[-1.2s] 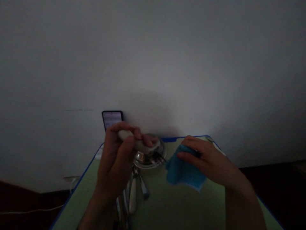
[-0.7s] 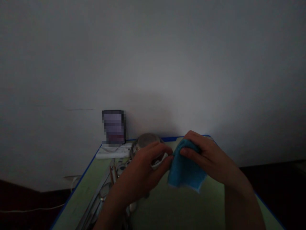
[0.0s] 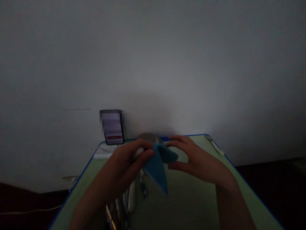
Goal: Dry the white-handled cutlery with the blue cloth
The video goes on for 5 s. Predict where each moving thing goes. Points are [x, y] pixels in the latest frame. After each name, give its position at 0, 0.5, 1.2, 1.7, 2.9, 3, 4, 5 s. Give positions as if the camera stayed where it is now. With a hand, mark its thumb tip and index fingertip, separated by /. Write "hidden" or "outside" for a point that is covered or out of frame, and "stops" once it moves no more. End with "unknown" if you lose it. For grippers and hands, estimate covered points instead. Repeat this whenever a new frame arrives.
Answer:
white-handled fork: [140, 153] [132, 149] [132, 148] [144, 150] [150, 163] [148, 162] [141, 161] [142, 163]
blue cloth: [159, 163] [175, 156] [187, 137] [169, 155] [186, 178] [179, 180] [171, 173] [170, 178]
left hand: [154, 153]/[155, 155] [144, 148]/[143, 149] [130, 135]/[133, 132] [129, 131]/[124, 150] [108, 134]/[104, 160] [101, 140]/[106, 165] [104, 133]/[94, 165] [111, 136]/[102, 164]
right hand: [169, 165]/[164, 149] [181, 145]/[186, 150] [192, 128]/[187, 130] [165, 153]/[156, 152] [172, 160]/[181, 167] [167, 160]/[176, 168] [164, 159]/[161, 162] [159, 166]/[165, 169]

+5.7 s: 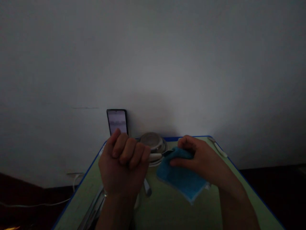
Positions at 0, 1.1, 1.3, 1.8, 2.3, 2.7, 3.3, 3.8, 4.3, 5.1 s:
white-handled fork: [153, 157] [153, 157] [157, 158] [156, 156] [161, 160] [165, 166] [164, 168] [156, 160] [162, 156] [166, 153]
blue cloth: [183, 174] [182, 176] [182, 175] [181, 174] [184, 170] [187, 183] [190, 187] [186, 175] [186, 167] [191, 171]
left hand: [122, 132]/[116, 158] [123, 134]/[118, 159] [128, 131]/[124, 154] [126, 131]/[121, 155] [164, 151]/[158, 166] [169, 162]/[162, 172] [168, 158]/[160, 170] [159, 155]/[154, 164] [164, 153]/[161, 160] [158, 160]/[164, 149]
right hand: [171, 162]/[178, 154] [171, 158]/[177, 167] [172, 162]/[178, 168] [171, 158]/[177, 165] [178, 155]/[183, 161] [179, 166]/[184, 172] [174, 172]/[178, 172] [179, 160]/[182, 164] [178, 152]/[184, 159] [182, 152]/[184, 158]

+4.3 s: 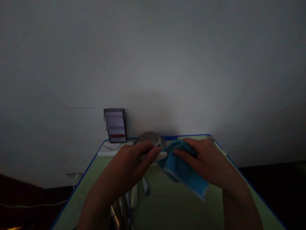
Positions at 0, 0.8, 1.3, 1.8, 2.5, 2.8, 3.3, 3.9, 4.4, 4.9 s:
white-handled fork: [158, 156] [162, 153] [162, 155] [158, 150] [162, 153] [159, 148] [159, 151] [166, 154] [155, 161] [153, 146]
blue cloth: [183, 167] [188, 171] [184, 162] [183, 165] [183, 162] [177, 167] [179, 166] [188, 168] [181, 163] [188, 161]
left hand: [160, 152]/[157, 160] [154, 160]/[160, 148] [154, 161]/[163, 152] [150, 158]/[156, 146] [154, 161]/[158, 150] [151, 153]/[154, 144] [154, 157]/[153, 152] [161, 160]/[158, 157] [150, 170]/[153, 167] [140, 155]/[133, 141]
right hand: [175, 151]/[181, 158] [178, 151]/[180, 158] [177, 151]/[180, 154] [181, 147]/[179, 155] [176, 145]/[180, 151] [174, 145]/[176, 155] [172, 148]/[176, 154] [177, 155]/[182, 158] [175, 151]/[175, 153] [185, 146]/[182, 145]

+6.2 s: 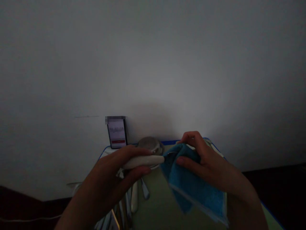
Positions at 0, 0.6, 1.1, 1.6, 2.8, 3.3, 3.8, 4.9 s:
white-handled fork: [153, 160] [151, 161] [149, 163] [148, 165] [153, 157] [153, 158] [154, 160] [160, 162]
blue cloth: [194, 182] [188, 169] [185, 170] [187, 169] [182, 174] [184, 174] [180, 178] [181, 179]
left hand: [149, 168]/[150, 155] [146, 167]/[149, 156] [145, 168]/[147, 158] [143, 170]/[149, 162] [146, 165]/[151, 155] [145, 163]/[150, 154] [146, 165]/[151, 155] [152, 168]/[157, 161]
right hand: [179, 158]/[181, 145] [181, 155]/[181, 146] [177, 153]/[175, 148] [177, 154]/[175, 149] [170, 155]/[174, 154] [176, 161]/[177, 162] [172, 164]/[170, 162] [172, 167]/[169, 170]

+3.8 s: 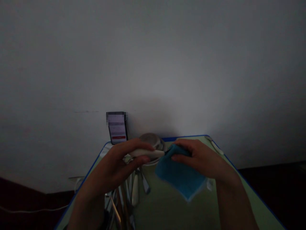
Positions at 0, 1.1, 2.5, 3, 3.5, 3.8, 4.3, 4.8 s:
white-handled fork: [155, 154] [161, 157] [156, 138] [160, 147] [165, 151] [159, 151] [163, 149] [152, 142]
blue cloth: [181, 172] [182, 174] [186, 132] [170, 138] [171, 138] [170, 140] [168, 140] [160, 158]
left hand: [147, 159]/[152, 150] [153, 162]/[158, 155] [153, 154]/[154, 157] [161, 156]/[163, 151] [162, 171]/[160, 182] [158, 162]/[157, 177] [162, 162]/[158, 174] [150, 145]/[144, 151]
right hand: [172, 159]/[171, 157] [172, 162]/[170, 164] [200, 119]/[188, 118] [178, 124]/[170, 127] [177, 125]/[172, 132] [178, 126]/[170, 132] [174, 127]/[169, 133] [156, 146]/[158, 154]

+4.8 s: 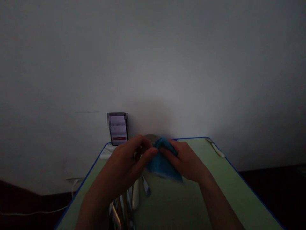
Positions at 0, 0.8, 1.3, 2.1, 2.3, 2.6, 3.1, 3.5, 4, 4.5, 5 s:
white-handled fork: [156, 145] [152, 151] [162, 152] [167, 161] [167, 163] [164, 160] [165, 162] [171, 168] [164, 164] [157, 161] [164, 166]
blue cloth: [164, 161] [163, 177] [176, 177] [184, 182] [184, 184] [181, 189] [183, 189] [191, 190] [179, 184] [173, 187] [181, 187]
left hand: [155, 148]/[148, 154] [144, 144]/[139, 155] [153, 144]/[151, 156] [159, 159]/[158, 172] [157, 165]/[155, 171] [161, 168]/[159, 175] [149, 159]/[144, 169] [150, 167]/[148, 175] [161, 168]/[159, 177] [146, 153]/[142, 164] [145, 157]/[145, 169]
right hand: [161, 149]/[162, 157] [158, 166]/[158, 167] [167, 163]/[169, 168] [173, 166]/[177, 171] [174, 168]/[179, 174] [167, 169]/[173, 174] [169, 180]/[173, 176] [177, 176]/[183, 178] [167, 169]/[172, 172] [161, 174]/[167, 175] [169, 175]/[174, 175]

